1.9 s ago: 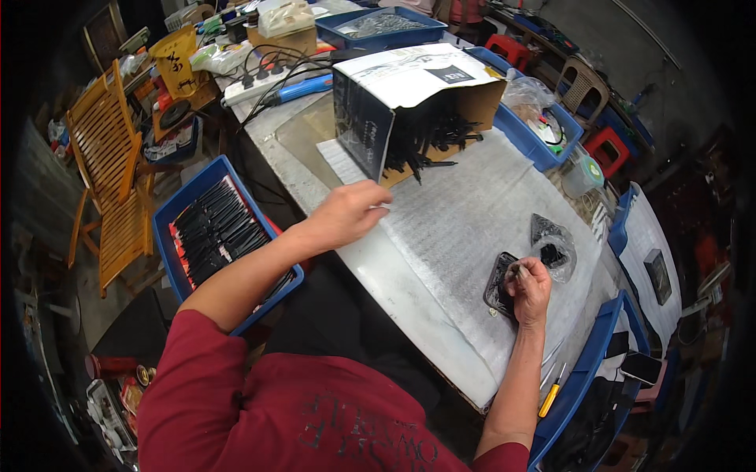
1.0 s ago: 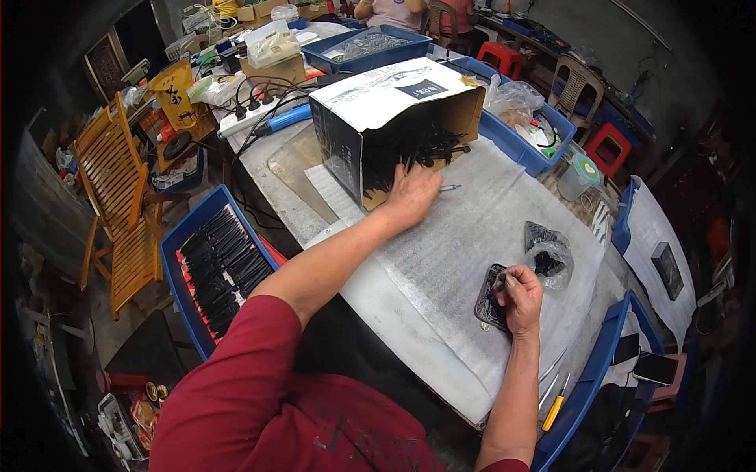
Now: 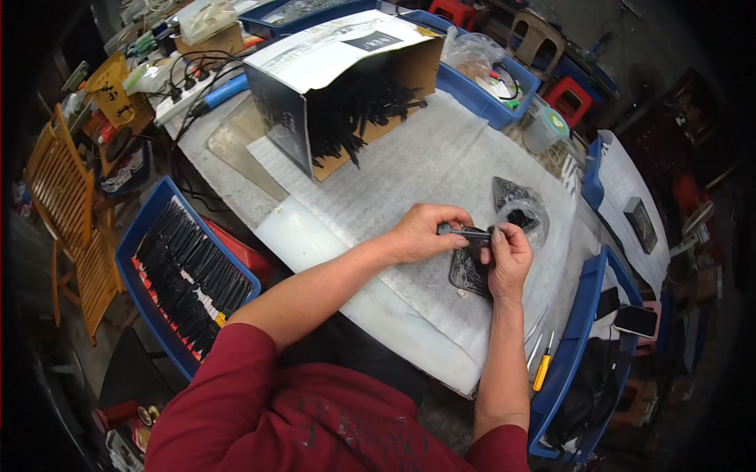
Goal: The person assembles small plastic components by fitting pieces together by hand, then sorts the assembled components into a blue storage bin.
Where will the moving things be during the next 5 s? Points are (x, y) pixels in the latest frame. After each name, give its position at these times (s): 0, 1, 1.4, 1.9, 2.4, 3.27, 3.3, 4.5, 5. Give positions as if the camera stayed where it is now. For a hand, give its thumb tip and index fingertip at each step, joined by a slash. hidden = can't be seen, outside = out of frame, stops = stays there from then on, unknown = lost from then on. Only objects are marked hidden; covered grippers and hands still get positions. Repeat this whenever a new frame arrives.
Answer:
left hand: (462, 244)/(468, 226) (463, 244)/(471, 230) (459, 231)/(464, 222) (458, 228)/(461, 219) (459, 230)/(463, 223) (457, 239)/(463, 232) stops
right hand: (496, 229)/(494, 227) (486, 235)/(484, 232) (502, 239)/(500, 237) (485, 258)/(487, 254) (495, 246)/(498, 244) (482, 252)/(483, 245) (480, 251)/(481, 245) (497, 237)/(494, 235) (496, 239)/(499, 230)

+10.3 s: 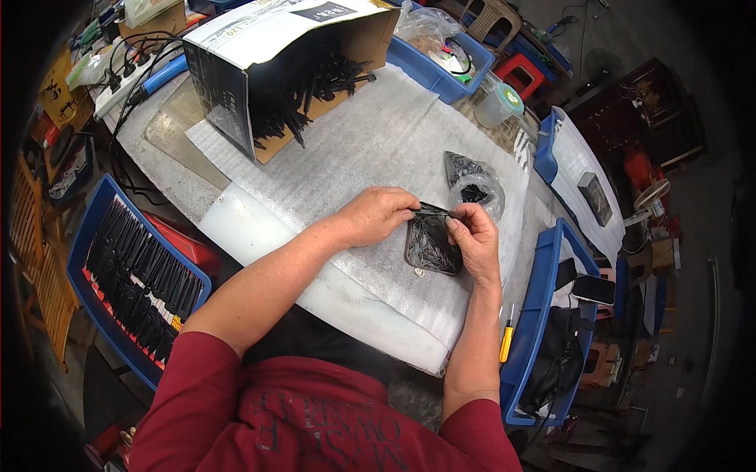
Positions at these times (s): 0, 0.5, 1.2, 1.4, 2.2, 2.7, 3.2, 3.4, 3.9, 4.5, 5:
right hand: (450, 219)/(452, 215) (446, 224)/(449, 217) (447, 216)/(446, 211) (440, 218)/(441, 218) (445, 211)/(442, 214) (442, 216)/(441, 219) (442, 215)/(442, 221) (443, 213)/(444, 222) (445, 208)/(444, 218) (453, 199)/(452, 211) (452, 200)/(451, 209)

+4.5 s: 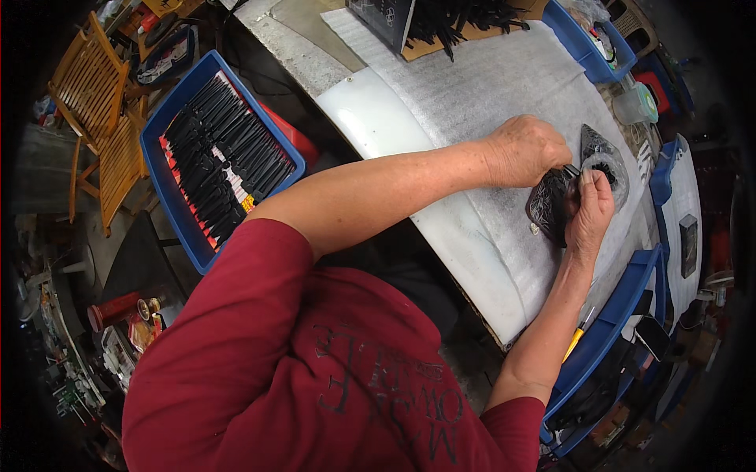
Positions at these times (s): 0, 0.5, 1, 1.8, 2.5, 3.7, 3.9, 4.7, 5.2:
black plastic stick component: (571, 171) (567, 178) (525, 151) (227, 147) hidden hidden hidden hidden hidden
black plastic stick component: hidden hidden hidden hidden hidden (457, 57) (465, 69) (552, 141) (541, 127)
left hand: (555, 165)/(558, 162) (551, 182)/(556, 167) (522, 157)/(519, 148) (244, 136)/(237, 136) (257, 154)/(251, 149) (448, 50)/(449, 49) (456, 61)/(457, 60) (564, 116)/(563, 114) (555, 113)/(554, 118)
right hand: (587, 168)/(581, 180) (585, 169)/(581, 178) (570, 174)/(560, 174) (573, 179)/(567, 175) (575, 181)/(569, 175) (563, 178)/(553, 174) (560, 179)/(555, 174) (556, 167)/(547, 162) (587, 189)/(583, 186)

